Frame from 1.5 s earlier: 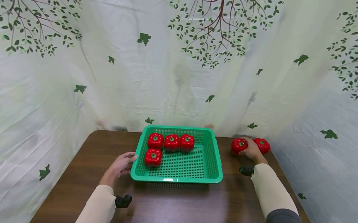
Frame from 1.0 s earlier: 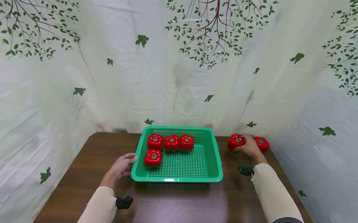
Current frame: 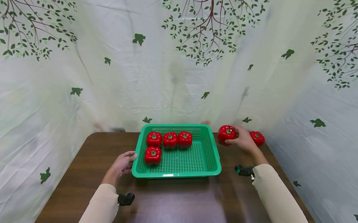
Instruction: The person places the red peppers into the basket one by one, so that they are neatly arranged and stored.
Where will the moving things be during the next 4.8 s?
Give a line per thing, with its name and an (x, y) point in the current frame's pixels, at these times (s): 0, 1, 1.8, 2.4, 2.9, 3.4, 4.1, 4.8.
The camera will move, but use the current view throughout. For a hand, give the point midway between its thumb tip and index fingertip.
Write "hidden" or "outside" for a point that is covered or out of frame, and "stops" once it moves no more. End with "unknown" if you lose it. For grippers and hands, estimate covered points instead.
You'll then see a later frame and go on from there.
red bell pepper: (227, 135) (208, 139) (194, 145) (185, 147) (179, 149) (174, 152) (171, 153) (172, 154)
right hand: (222, 133) (204, 137) (189, 144) (180, 146) (174, 148) (170, 151) (167, 153) (172, 150)

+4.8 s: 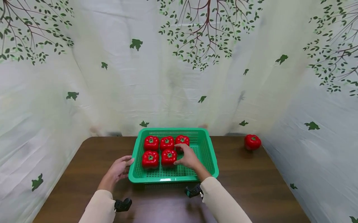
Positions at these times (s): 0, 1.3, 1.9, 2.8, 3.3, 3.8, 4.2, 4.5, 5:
red bell pepper: (252, 142) (252, 142) (252, 142) (252, 142) (251, 144) (250, 147) (248, 149) (246, 150) (240, 151)
right hand: (169, 154) (210, 141) (235, 135) (247, 142) (247, 145) (245, 147) (243, 149) (241, 151) (234, 151)

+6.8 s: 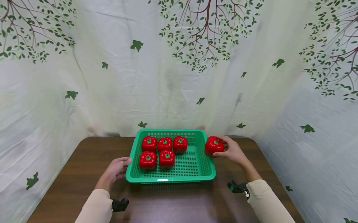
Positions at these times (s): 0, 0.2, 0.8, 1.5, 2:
red bell pepper: (214, 146) (210, 147) (196, 149) (187, 154) (184, 157)
right hand: (209, 145) (204, 146) (191, 149) (182, 154) (179, 156)

